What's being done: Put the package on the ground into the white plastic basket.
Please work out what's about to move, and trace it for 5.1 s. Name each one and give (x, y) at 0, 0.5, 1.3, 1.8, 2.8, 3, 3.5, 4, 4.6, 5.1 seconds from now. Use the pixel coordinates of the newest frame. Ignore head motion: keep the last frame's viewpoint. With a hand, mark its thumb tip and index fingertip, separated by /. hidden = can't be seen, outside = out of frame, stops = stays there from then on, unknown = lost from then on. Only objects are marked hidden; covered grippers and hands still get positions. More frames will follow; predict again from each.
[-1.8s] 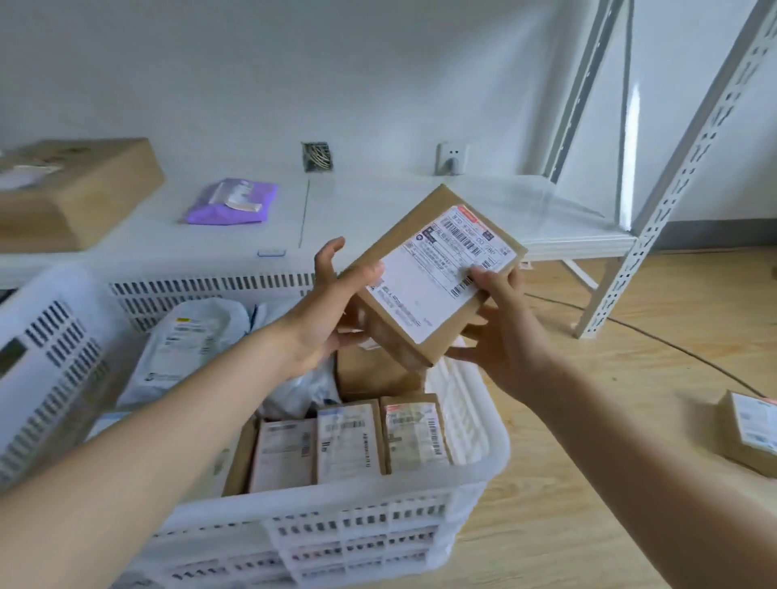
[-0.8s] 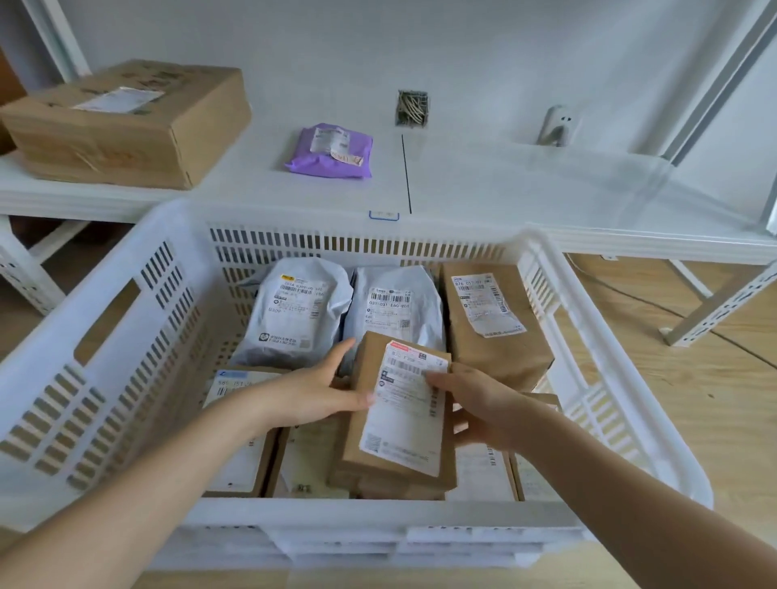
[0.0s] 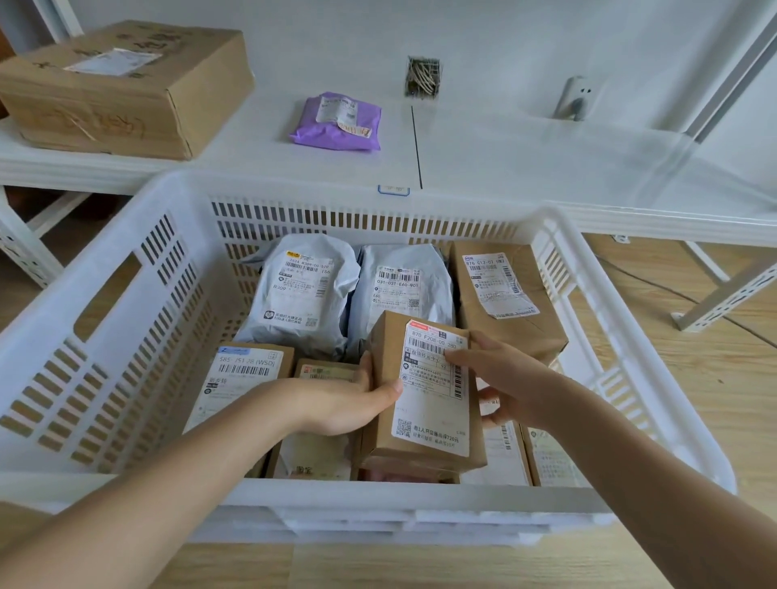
cardboard box with red-marked white label: (424, 393) (423, 394) (408, 413) (417, 410) stops
left hand: (401, 373)/(369, 348) (405, 375)/(374, 352) (386, 409)/(363, 378) (406, 350)/(395, 357) outside outside outside outside outside outside
right hand: (444, 356)/(442, 348) (432, 343)/(444, 334) (414, 367)/(429, 359) (483, 370)/(484, 376) outside outside outside outside outside outside

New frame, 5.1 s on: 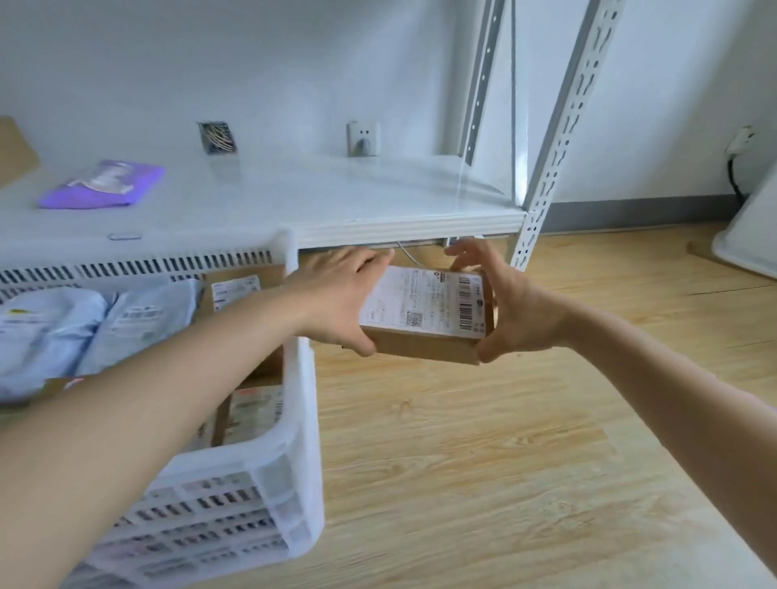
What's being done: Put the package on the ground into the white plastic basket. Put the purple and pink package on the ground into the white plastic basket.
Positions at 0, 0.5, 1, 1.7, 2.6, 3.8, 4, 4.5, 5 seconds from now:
small narrow cardboard box with white label: (424, 312) (98, 271) (131, 379) (145, 419) (112, 362) stops
left hand: (379, 349)/(393, 238) (164, 331)/(175, 237) (163, 368)/(184, 313) (163, 407)/(183, 324) outside unknown
right hand: (470, 356)/(442, 252) (196, 268)/(225, 246) (212, 342)/(193, 343) (193, 410)/(185, 379) (57, 62)/(121, 85) unknown

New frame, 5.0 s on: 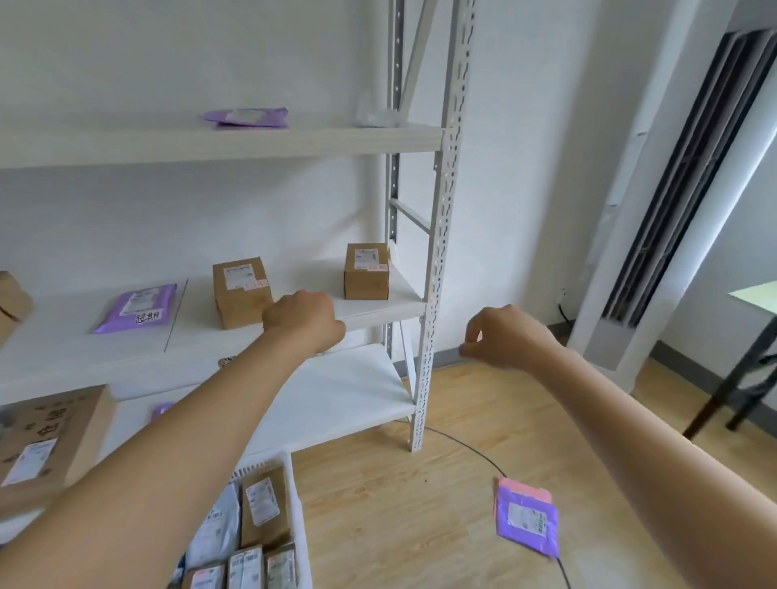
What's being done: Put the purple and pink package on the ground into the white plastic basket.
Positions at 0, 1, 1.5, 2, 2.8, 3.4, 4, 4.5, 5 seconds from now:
purple mailer bag with white label: (527, 521) (527, 521) (527, 521) (527, 521) (529, 515) (562, 447) (589, 344) (625, 323) (612, 308)
pink mailer bag: (524, 489) (524, 489) (524, 489) (524, 489) (524, 483) (551, 412) (567, 306) (587, 268) (535, 259)
left hand: (329, 319)/(323, 322) (505, 347)/(502, 345) (512, 403)/(511, 393) (512, 458)/(508, 452) (505, 488)/(502, 474) (550, 431)/(533, 385) (576, 325)/(554, 275) (612, 295)/(573, 253) (587, 289)/(530, 264)
right hand: (456, 346)/(466, 347) (599, 371)/(592, 371) (585, 425)/(577, 423) (562, 484)/(560, 474) (545, 509)/(544, 506) (577, 427)/(578, 427) (606, 311)/(610, 310) (658, 295)/(720, 265) (642, 311)/(669, 277)

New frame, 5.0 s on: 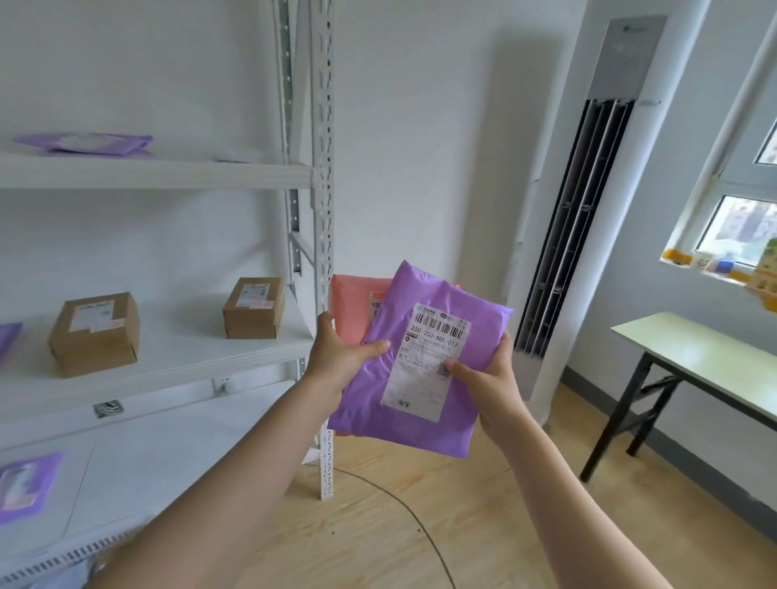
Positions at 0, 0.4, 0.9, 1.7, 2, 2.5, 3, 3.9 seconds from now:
purple mailer bag with white label: (421, 361) (188, 392) outside outside outside outside outside outside
pink mailer bag: (357, 307) (137, 335) outside outside outside outside outside outside
left hand: (388, 343)/(345, 313) (163, 384)/(120, 333) outside outside outside outside outside outside
right hand: (446, 364)/(475, 328) (259, 383)/(282, 354) outside outside outside outside outside outside/(74, 587)

